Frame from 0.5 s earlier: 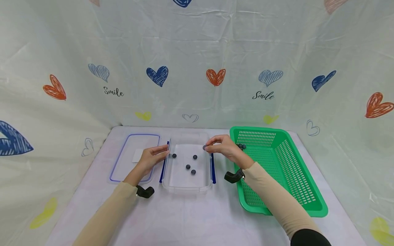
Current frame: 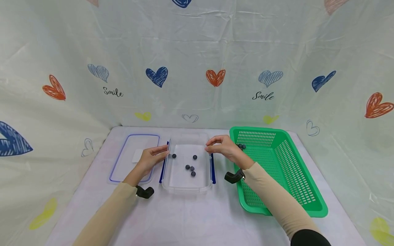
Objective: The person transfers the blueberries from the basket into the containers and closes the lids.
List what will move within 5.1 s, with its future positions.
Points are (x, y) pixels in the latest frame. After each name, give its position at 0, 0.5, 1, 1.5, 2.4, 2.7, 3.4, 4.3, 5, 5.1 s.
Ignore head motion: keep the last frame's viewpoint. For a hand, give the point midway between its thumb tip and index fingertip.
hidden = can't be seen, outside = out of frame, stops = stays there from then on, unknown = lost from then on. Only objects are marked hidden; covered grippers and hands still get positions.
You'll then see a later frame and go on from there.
right hand: (204, 148) (207, 147) (215, 141) (223, 138) (238, 137) (241, 138) (246, 140) (246, 144) stops

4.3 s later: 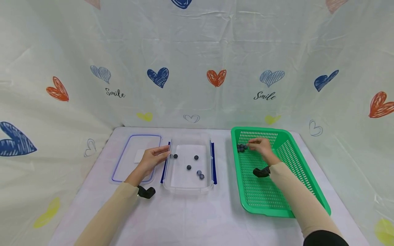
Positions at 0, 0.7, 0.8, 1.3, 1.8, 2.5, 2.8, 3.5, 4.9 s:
blueberry: (246, 147) (246, 147) (246, 147) (246, 147) (245, 147) (247, 146) (247, 146) (245, 146) (238, 140)
right hand: (247, 144) (246, 145) (246, 145) (245, 146) (245, 147) (247, 145) (248, 145) (246, 145) (239, 139)

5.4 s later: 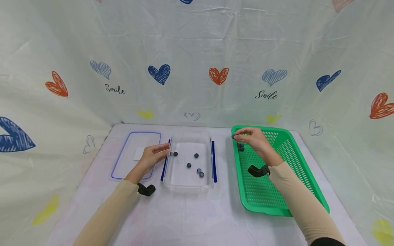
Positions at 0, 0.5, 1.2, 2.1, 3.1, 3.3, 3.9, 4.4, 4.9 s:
blueberry: (233, 137) (226, 137) (214, 140) (203, 149) (196, 159) (194, 160) (205, 180) stops
right hand: (234, 136) (225, 137) (214, 140) (202, 149) (195, 160) (194, 160) (198, 156) (208, 150) (224, 143)

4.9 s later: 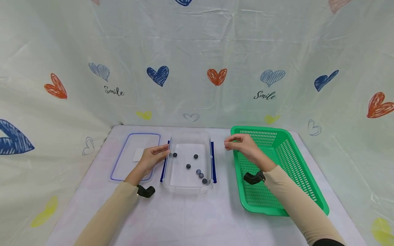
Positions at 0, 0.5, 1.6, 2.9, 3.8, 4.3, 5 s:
right hand: (223, 144) (234, 141) (243, 142) (244, 147) stops

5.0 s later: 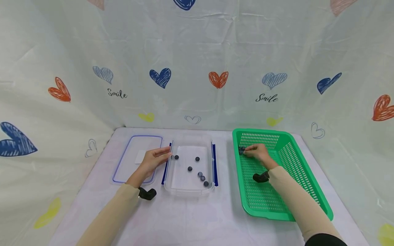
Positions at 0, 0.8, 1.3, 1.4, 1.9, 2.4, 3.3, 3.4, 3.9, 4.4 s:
blueberry: (244, 152) (247, 153) (248, 151) (248, 149) (250, 145) (248, 145) (234, 145) (232, 145) (222, 146) (211, 150)
right hand: (244, 152) (247, 151) (247, 149) (248, 148) (248, 143) (247, 141) (233, 142) (231, 142) (221, 143) (210, 145)

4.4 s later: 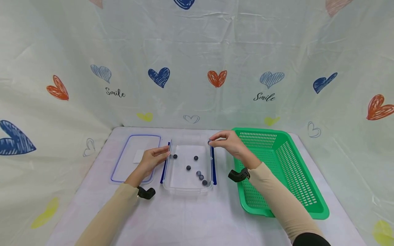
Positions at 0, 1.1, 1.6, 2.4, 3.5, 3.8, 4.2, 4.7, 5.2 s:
blueberry: (209, 143) (188, 159) (178, 180) stops
right hand: (208, 143) (188, 160) (185, 165) (198, 154) (228, 139) (233, 139) (238, 140) (241, 143) (242, 145)

